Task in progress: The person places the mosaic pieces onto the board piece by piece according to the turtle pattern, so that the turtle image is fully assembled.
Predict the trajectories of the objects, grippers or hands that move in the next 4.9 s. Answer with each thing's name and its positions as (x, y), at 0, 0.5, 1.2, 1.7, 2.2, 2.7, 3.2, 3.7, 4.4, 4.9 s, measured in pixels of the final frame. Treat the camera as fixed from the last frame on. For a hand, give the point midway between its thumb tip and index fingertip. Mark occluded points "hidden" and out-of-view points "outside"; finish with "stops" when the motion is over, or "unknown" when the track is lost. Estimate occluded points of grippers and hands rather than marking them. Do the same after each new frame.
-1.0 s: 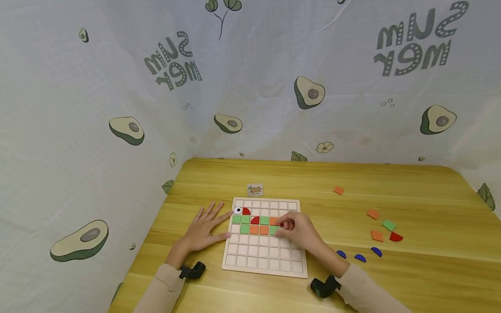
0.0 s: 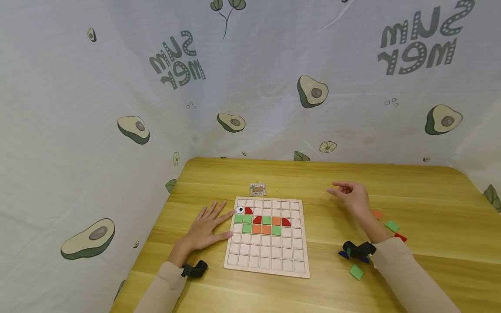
orange square tile: (342, 189) (342, 189) (341, 189) (340, 189) (338, 186) (316, 198) (293, 223) (288, 231) stops
right hand: (341, 188) (351, 187) (353, 191) (353, 191) (349, 188) (327, 200) (303, 228) (297, 235) (295, 235) (310, 231)

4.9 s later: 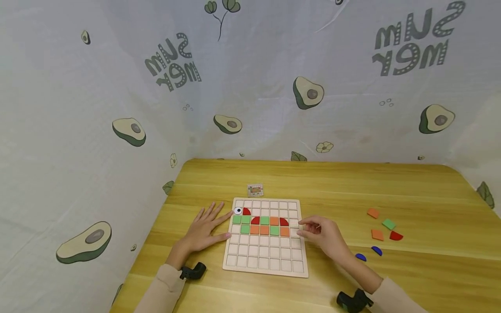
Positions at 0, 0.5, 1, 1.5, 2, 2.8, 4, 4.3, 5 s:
blue semicircle tile: (377, 250) (377, 250) (377, 249) (377, 249) (378, 249) (367, 239) (298, 228) stops
right hand: (308, 231) (347, 234) (380, 241) (390, 252) (390, 253) (378, 243) (308, 232) (305, 233) (304, 233)

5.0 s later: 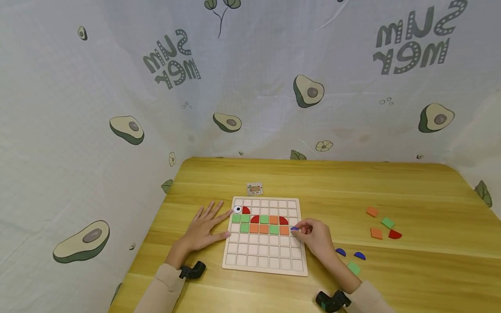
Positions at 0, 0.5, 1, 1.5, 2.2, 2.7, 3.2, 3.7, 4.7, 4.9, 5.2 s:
red quarter-circle tile: (395, 235) (395, 235) (395, 235) (395, 235) (395, 235) (395, 234) (392, 235) (391, 235) (386, 231) (380, 227) (364, 224)
right hand: (304, 232) (308, 229) (339, 220) (385, 223) (411, 235) (409, 237) (407, 239) (404, 237) (400, 235) (393, 233) (376, 230)

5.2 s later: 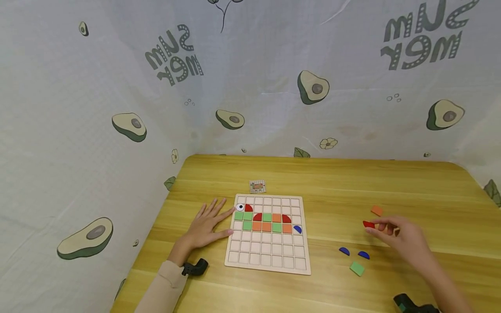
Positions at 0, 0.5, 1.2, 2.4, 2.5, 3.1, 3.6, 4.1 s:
red quarter-circle tile: (369, 224) (327, 221) (275, 224) (247, 234) stops
right hand: (380, 230) (337, 226) (283, 229) (253, 238) (253, 238) (254, 238) (256, 233) (286, 222)

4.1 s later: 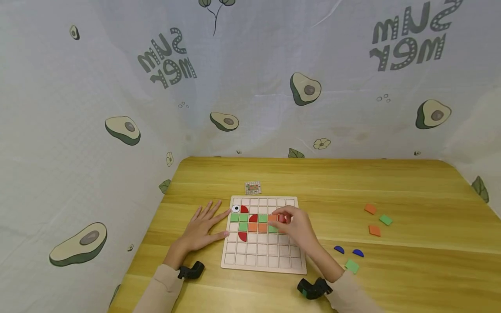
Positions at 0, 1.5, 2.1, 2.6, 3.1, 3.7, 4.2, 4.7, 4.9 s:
orange square tile: (374, 230) (374, 230) (374, 228) (373, 228) (363, 222) (325, 219) (289, 220) (261, 227) (255, 231)
right hand: (281, 222) (388, 226) (386, 231) (386, 232) (377, 227) (336, 222) (299, 224) (270, 231) (265, 235)

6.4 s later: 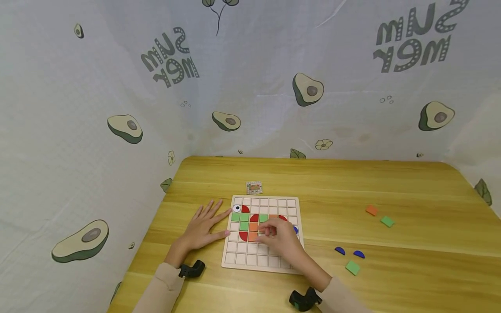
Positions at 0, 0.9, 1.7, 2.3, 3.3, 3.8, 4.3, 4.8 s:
green square tile: (353, 268) hidden (352, 266) (352, 265) (324, 242) (288, 228) (268, 232) (264, 235)
right hand: (266, 237) (331, 248) (361, 268) (362, 271) (331, 246) (296, 233) (273, 236) (269, 239)

